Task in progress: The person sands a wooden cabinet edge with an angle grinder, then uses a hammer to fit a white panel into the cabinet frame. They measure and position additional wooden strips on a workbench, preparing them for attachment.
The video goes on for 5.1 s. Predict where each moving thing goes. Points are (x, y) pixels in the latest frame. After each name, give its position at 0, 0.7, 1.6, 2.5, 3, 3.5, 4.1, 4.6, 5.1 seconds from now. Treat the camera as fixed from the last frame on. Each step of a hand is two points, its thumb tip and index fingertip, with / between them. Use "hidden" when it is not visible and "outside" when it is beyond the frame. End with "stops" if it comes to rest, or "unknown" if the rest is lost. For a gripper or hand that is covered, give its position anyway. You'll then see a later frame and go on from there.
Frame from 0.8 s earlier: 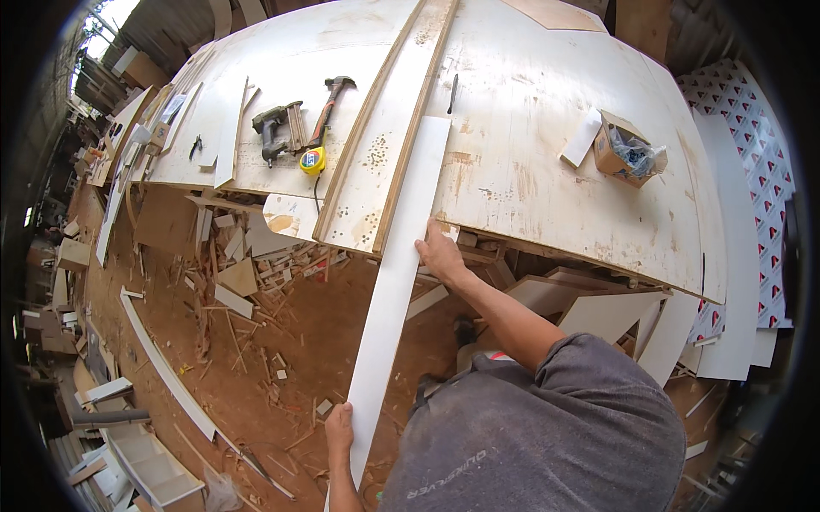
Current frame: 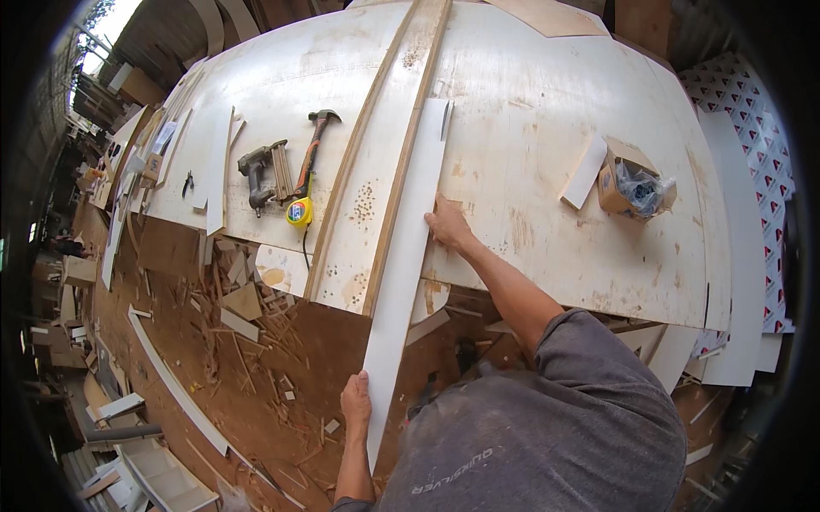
long white panel strip: (402, 266) (404, 257) (404, 253) (408, 240) (415, 270) (414, 218) (421, 182) (423, 169) (419, 175)
left hand: (362, 371)/(362, 387) (365, 348)/(366, 354) (360, 407)/(360, 416) (374, 342)/(371, 353) (345, 428)/(346, 433) (370, 422)/(374, 424) (382, 367)/(386, 370) (394, 319)/(398, 323) (399, 334)/(397, 320)
right hand: (430, 213)/(433, 200) (429, 221)/(430, 212) (424, 242)/(428, 228) (425, 227)/(426, 216) (435, 216)/(435, 212) (421, 275)/(429, 246) (431, 223)/(435, 202) (419, 281)/(426, 254) (412, 328)/(414, 300)

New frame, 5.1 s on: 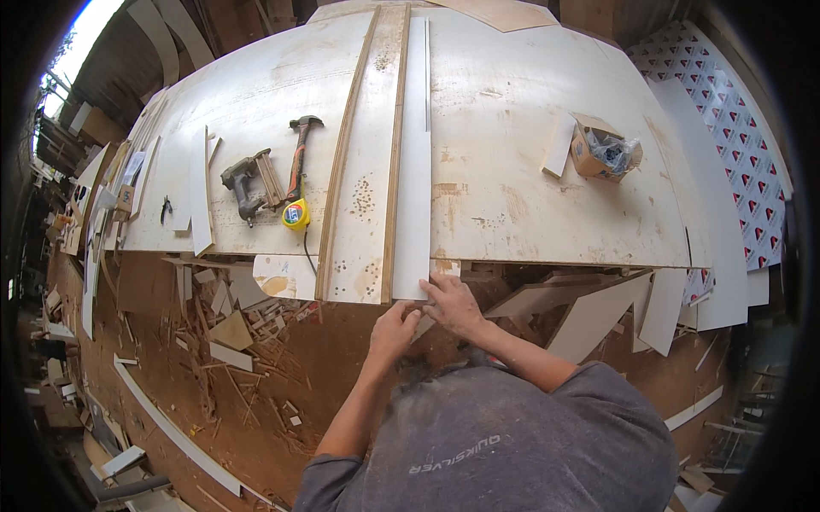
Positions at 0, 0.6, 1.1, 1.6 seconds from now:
long white panel strip: (415, 160) (415, 149) (417, 131) (417, 115)
left hand: (418, 316)/(412, 304) (398, 291)/(398, 257) (397, 261)/(397, 230) (399, 230)/(397, 202)
right hand: (427, 310)/(426, 281) (428, 289)/(427, 265) (427, 261)/(424, 238) (427, 229)/(425, 208)

